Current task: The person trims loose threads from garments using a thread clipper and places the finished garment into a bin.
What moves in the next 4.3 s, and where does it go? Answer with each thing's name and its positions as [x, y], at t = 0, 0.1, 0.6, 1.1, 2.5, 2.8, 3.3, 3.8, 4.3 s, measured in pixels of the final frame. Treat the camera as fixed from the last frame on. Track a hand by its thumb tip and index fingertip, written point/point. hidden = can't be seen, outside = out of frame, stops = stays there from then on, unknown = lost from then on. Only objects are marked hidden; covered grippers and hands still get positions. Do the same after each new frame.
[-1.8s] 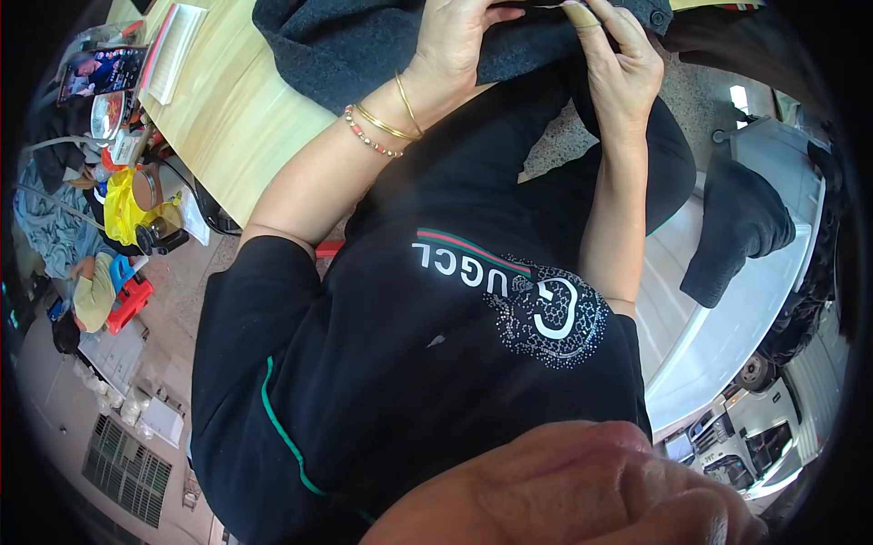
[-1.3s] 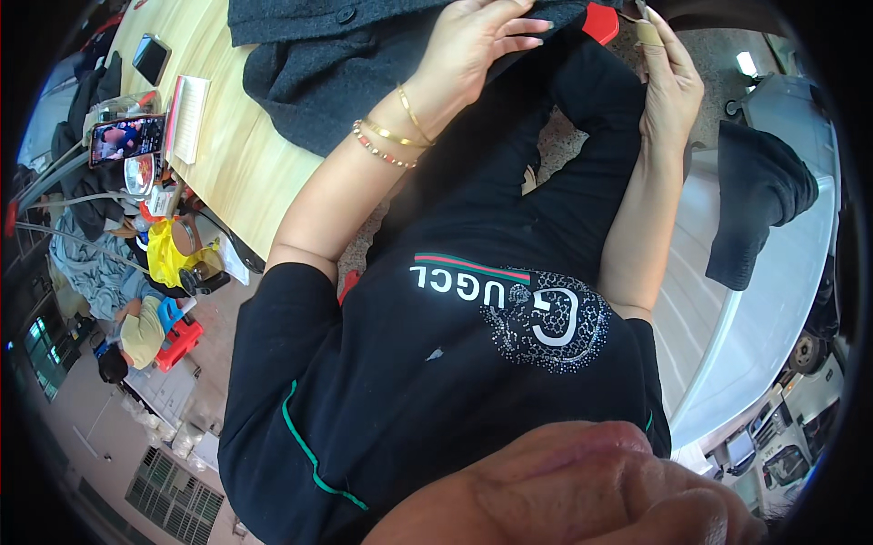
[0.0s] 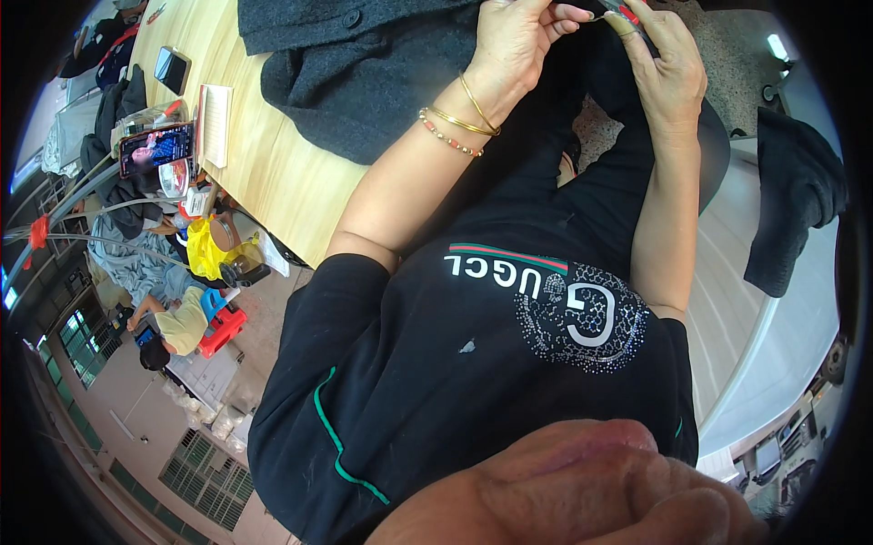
dark grey buttoned cardigan: [382, 61] [382, 62] [383, 58] [422, 24] [425, 30] [426, 31] [407, 43] [407, 43] [344, 20]
thread clipper: [618, 10] [617, 10] [665, 40] [704, 72] [657, 28] [661, 30] [674, 25] [573, 9] hidden
left hand: outside outside outside outside outside/[607, 20] outside/[603, 28] [637, 31]/[633, 14] [569, 26]/[574, 15] [172, 122]/[164, 118]
right hand: [617, 20]/outside [613, 19]/outside [614, 11]/outside [724, 35]/[715, 14] [654, 36]/[667, 11] [654, 36]/[665, 12] [668, 34]/[678, 7] [592, 30]/outside [408, 38]/[369, 17]

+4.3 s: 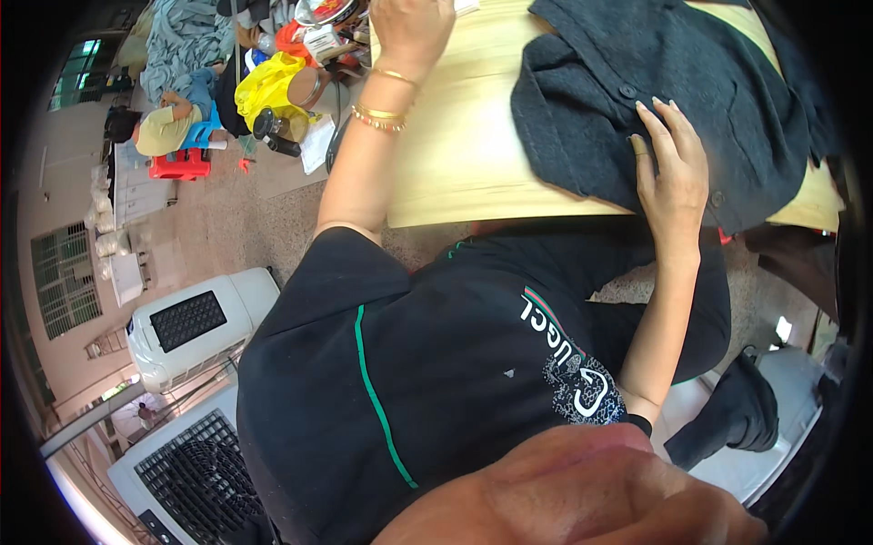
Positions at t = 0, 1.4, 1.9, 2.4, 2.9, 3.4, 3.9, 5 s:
dark grey buttoned cardigan: [655, 102] [668, 190] [751, 186] [749, 192] [718, 229] [707, 230] [702, 199] [728, 220]
left hand: outside [583, 160]/[530, 147] outside unknown
right hand: [642, 138]/[645, 106] [779, 193]/[780, 179] [836, 263]/[838, 252] unknown

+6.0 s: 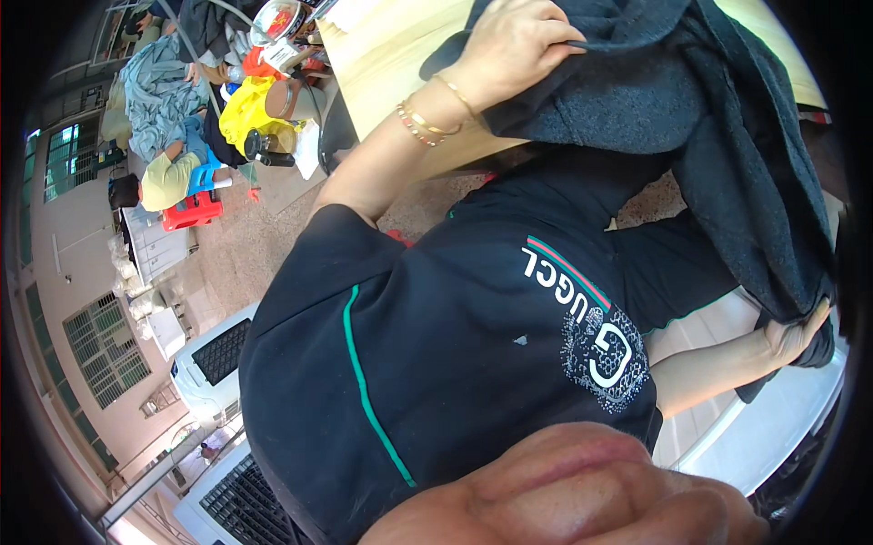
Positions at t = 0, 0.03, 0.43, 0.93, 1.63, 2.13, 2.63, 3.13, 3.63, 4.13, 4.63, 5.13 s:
dark grey buttoned cardigan: [689, 109] [688, 108] [690, 110] [690, 118] [668, 92] [670, 109] [676, 99] [651, 68] stops
left hand: [569, 46]/[579, 27] [576, 46]/[586, 32] [571, 15]/[576, 26] [657, 56]/[648, 66] [672, 139]/[698, 125] [624, 99]/[612, 91] [653, 144]/[649, 122] [714, 190]/[708, 166] [717, 197]/[716, 186] [696, 209]/[705, 178] [685, 204]/[699, 188] [691, 200]/[697, 187]
right hand: [823, 307]/[823, 286] [823, 307]/[823, 287] [812, 305]/[814, 289] [767, 188]/[786, 156] [712, 141]/[708, 121] [718, 141]/[717, 121] [732, 150]/[731, 132] [713, 236]/[708, 211] [726, 226]/[730, 210] [719, 221]/[722, 200] [702, 213]/[717, 184] [701, 205]/[720, 199]

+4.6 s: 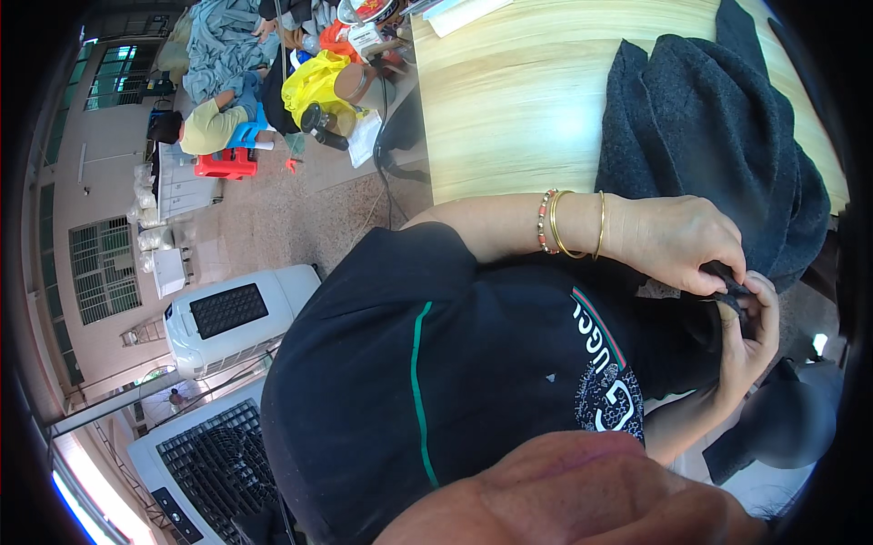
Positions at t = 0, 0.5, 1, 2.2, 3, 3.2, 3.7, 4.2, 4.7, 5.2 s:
dark grey buttoned cardigan: [716, 157] [714, 156] [713, 156] [733, 214] [747, 258] [734, 162] [724, 154] stops
left hand: [714, 292]/[729, 280] [719, 289]/[727, 278] [726, 275]/[731, 268] [733, 192]/[729, 185] [806, 267]/[805, 233] [771, 305]/[765, 286] [756, 281]/[750, 267] [732, 287]/[747, 258] [726, 287]/[740, 268] [739, 268]/[741, 257]
right hand: [724, 302]/[744, 278] [725, 295]/[744, 293] [730, 288]/[747, 280] [792, 391]/[801, 371] [795, 361]/[813, 356] [745, 321]/[764, 307] [746, 311]/[757, 288] [744, 303]/[755, 282] [728, 297]/[759, 274] [736, 286]/[756, 285]

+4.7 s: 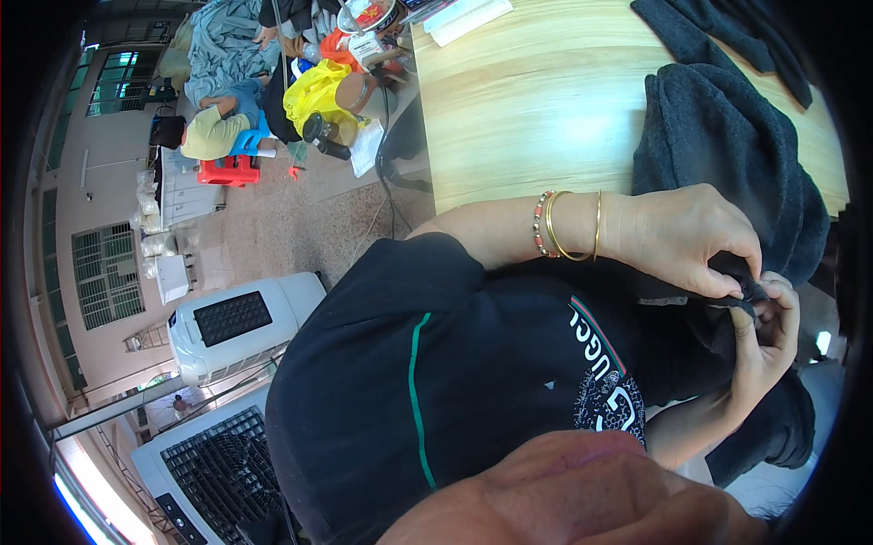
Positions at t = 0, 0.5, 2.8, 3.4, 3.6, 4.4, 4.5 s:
dark grey buttoned cardigan: [734, 166] [731, 165] [765, 141] [750, 174] stops
left hand: [727, 298]/[742, 278] [741, 278]/[743, 268] [816, 326]/[821, 298] [781, 314]/[780, 296] [783, 309]/[786, 295] [757, 317]/[771, 294] [756, 316]/[771, 295]

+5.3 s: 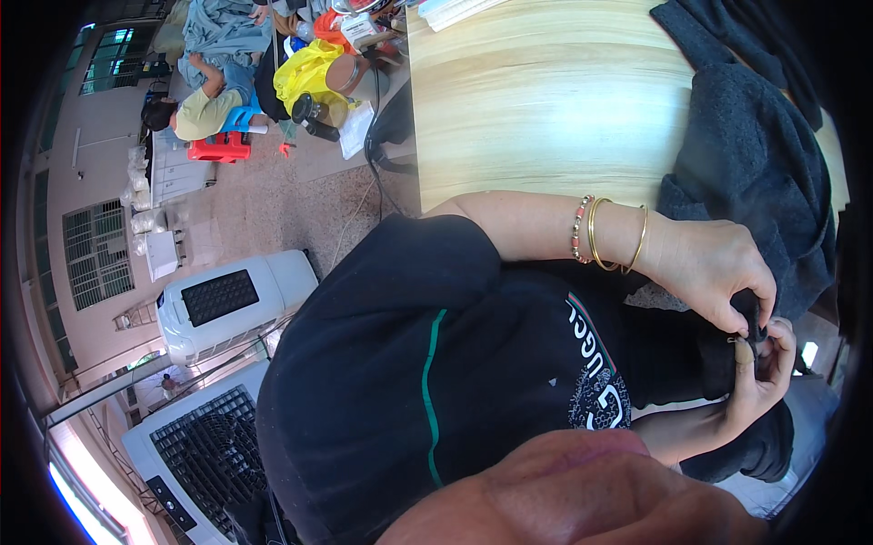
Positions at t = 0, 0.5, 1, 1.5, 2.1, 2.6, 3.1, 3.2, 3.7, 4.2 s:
dark grey buttoned cardigan: [753, 188] [757, 190] [758, 188] [758, 190] [758, 190] [758, 191] [760, 191] [759, 184] [759, 230] [774, 273]
left hand: [735, 332]/[749, 320] [730, 327]/[746, 317] [729, 325]/[742, 321] [730, 323]/[743, 320] [741, 320]/[749, 315] [743, 317]/[748, 319] [751, 303]/[752, 299] [759, 295]/[758, 289] [685, 253]/[685, 234] [739, 260]/[754, 253]
right hand: [743, 342]/[770, 322] [737, 342]/[769, 310] [738, 332]/[762, 303] [736, 327]/[756, 322] [750, 331]/[768, 329] [745, 330]/[760, 334] [751, 329]/[766, 324] [747, 331]/[763, 323] [759, 371]/[765, 364] [751, 408]/[769, 401]

